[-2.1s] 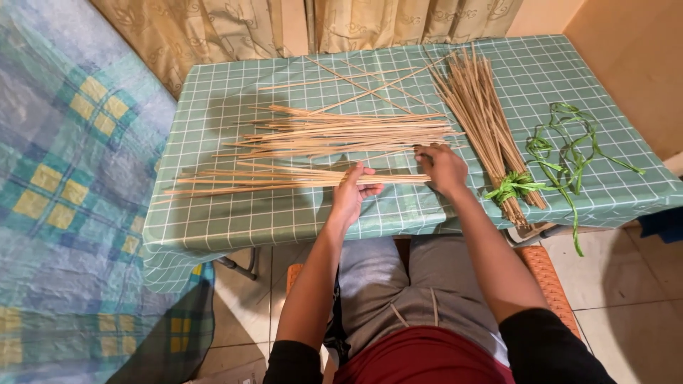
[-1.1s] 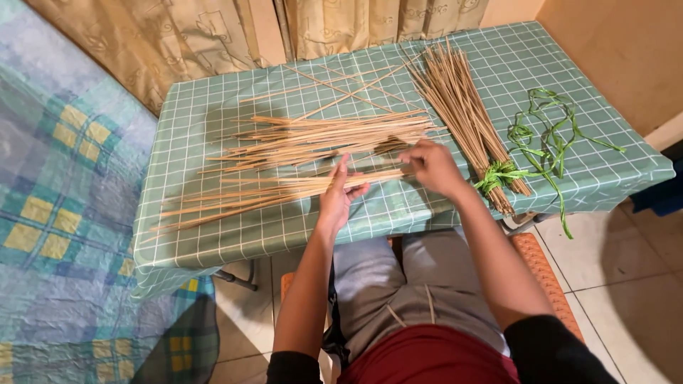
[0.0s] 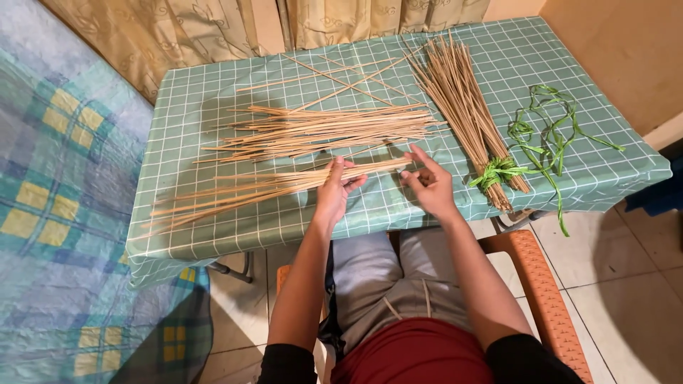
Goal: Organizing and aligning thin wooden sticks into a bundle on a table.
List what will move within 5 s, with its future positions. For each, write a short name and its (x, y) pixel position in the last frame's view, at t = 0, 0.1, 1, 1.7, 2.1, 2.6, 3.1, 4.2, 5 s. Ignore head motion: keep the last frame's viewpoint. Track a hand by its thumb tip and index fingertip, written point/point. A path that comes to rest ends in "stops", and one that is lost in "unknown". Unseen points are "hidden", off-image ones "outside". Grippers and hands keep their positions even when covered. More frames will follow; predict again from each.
bundle of thin wooden sticks: (290, 183) (290, 181) (282, 181) (283, 183) (277, 179) (279, 183) stops
left hand: (336, 157)/(349, 164) (338, 158)/(349, 164) (341, 161)/(352, 157) (342, 161)/(349, 154) (344, 162)/(348, 157) (316, 157)/(334, 168) (316, 158)/(334, 169) (333, 164)/(337, 161) (340, 167)/(324, 147)
right hand: (404, 174)/(414, 145) (405, 170)/(415, 145) (409, 150)/(399, 138) (402, 156)/(394, 156) (384, 167)/(377, 166) (409, 154)/(430, 135) (415, 162)/(446, 132) (402, 177)/(392, 158) (415, 145)/(411, 137)

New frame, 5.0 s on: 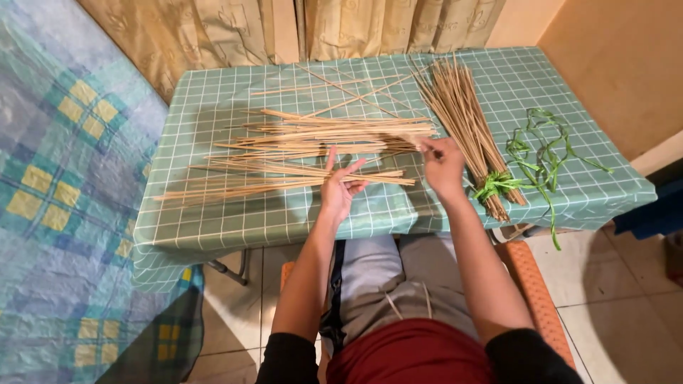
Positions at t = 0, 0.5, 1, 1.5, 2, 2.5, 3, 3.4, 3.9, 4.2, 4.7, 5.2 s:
bundle of thin wooden sticks: (290, 181) (282, 178) (280, 172) (289, 179) (290, 179) (286, 179) (292, 176) (297, 176) stops
left hand: (350, 169)/(335, 150) (354, 167)/(350, 148) (350, 163)/(357, 162) (341, 164)/(346, 160) (344, 164)/(350, 160) (345, 162)/(353, 161) (338, 156)/(353, 178) (338, 158)/(353, 176) (347, 156)/(362, 150) (355, 168)/(359, 151) (354, 173)/(359, 156) (354, 173)/(361, 158)
right hand: (422, 152)/(419, 144) (403, 174)/(398, 173) (398, 179)/(391, 179) (432, 165)/(439, 161) (432, 167)/(438, 160) (404, 174)/(404, 166) (400, 177)/(401, 174) (399, 180)/(397, 175) (404, 181)/(402, 176) (400, 181)/(398, 175) (410, 163)/(395, 170) (398, 158)/(401, 151)

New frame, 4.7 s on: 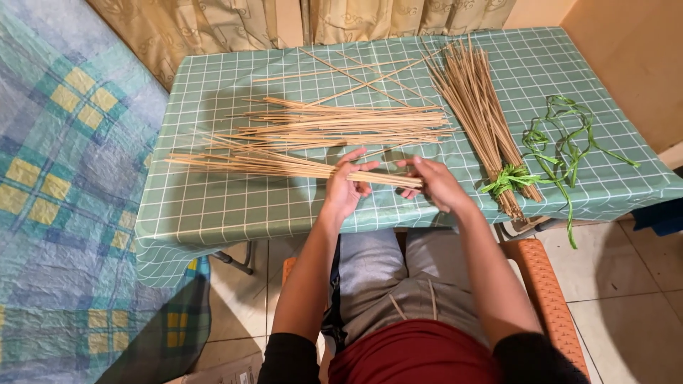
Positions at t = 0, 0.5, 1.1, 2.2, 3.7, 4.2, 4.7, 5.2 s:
left hand: (358, 167)/(364, 149) (358, 167)/(366, 151) (358, 165)/(369, 151) (338, 151)/(351, 146) (348, 151)/(362, 161) (358, 162)/(363, 153) (359, 157)/(364, 152) (354, 154)/(364, 151)
right hand: (418, 158)/(402, 164) (405, 151)/(408, 143) (421, 142)/(415, 139) (430, 171)/(476, 142) (417, 174)/(413, 166) (424, 171)/(416, 161) (429, 161)/(431, 146) (442, 160)/(436, 157)

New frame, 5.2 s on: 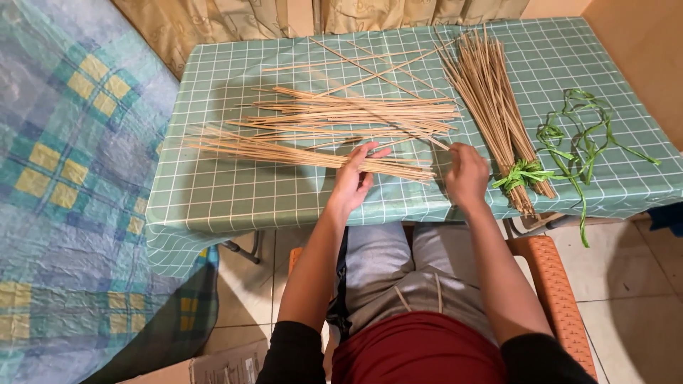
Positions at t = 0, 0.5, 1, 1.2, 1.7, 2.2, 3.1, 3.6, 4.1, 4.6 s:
left hand: (364, 147)/(374, 144) (354, 141)/(368, 157) (352, 141)/(366, 158) (355, 140)/(367, 151) (349, 141)/(367, 151) (350, 140)/(369, 148) (349, 139)/(369, 146) (357, 142)/(376, 139) (353, 142)/(363, 140) (355, 142)/(373, 149)
right hand: (454, 155)/(448, 151) (435, 161)/(441, 156) (447, 154)/(479, 127) (448, 156)/(469, 129) (434, 169)/(435, 140) (437, 156)/(431, 146) (438, 141)/(431, 142) (456, 132)/(452, 135) (437, 163)/(435, 162) (440, 166)/(433, 163)

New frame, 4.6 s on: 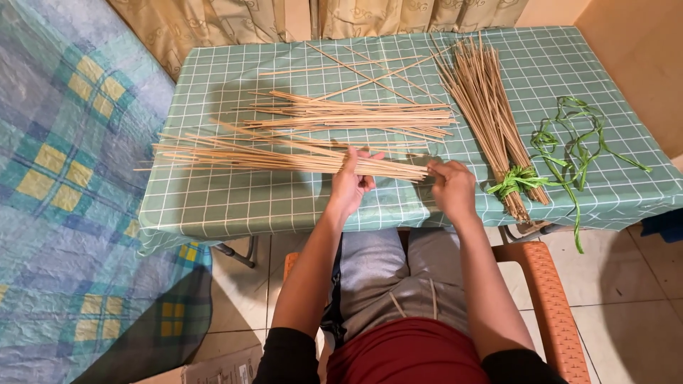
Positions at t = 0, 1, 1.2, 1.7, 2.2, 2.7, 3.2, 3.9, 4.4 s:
left hand: (350, 147)/(368, 154) (352, 149)/(363, 146) (351, 148)/(362, 147) (352, 149)/(364, 149) (352, 149)/(364, 148) (353, 149)/(364, 152) (357, 154)/(359, 142) (361, 157)/(364, 151) (361, 155)/(361, 143)
right hand: (435, 171)/(427, 168) (427, 175)/(433, 150) (426, 178)/(439, 148) (419, 182)/(435, 148) (414, 185)/(423, 154) (409, 186)/(423, 150) (412, 172)/(409, 164) (409, 156)/(407, 150) (436, 146)/(431, 145)

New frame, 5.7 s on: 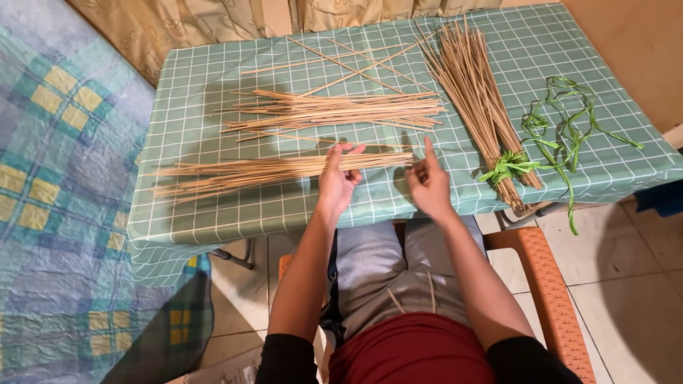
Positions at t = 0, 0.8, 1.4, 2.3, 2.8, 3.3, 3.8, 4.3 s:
right hand: (408, 174)/(423, 139) (401, 176)/(405, 149) (412, 149)/(414, 137) (423, 155)/(422, 152) (413, 165)/(408, 150) (425, 140)/(418, 123) (415, 138)/(415, 135) (434, 145)/(432, 132)

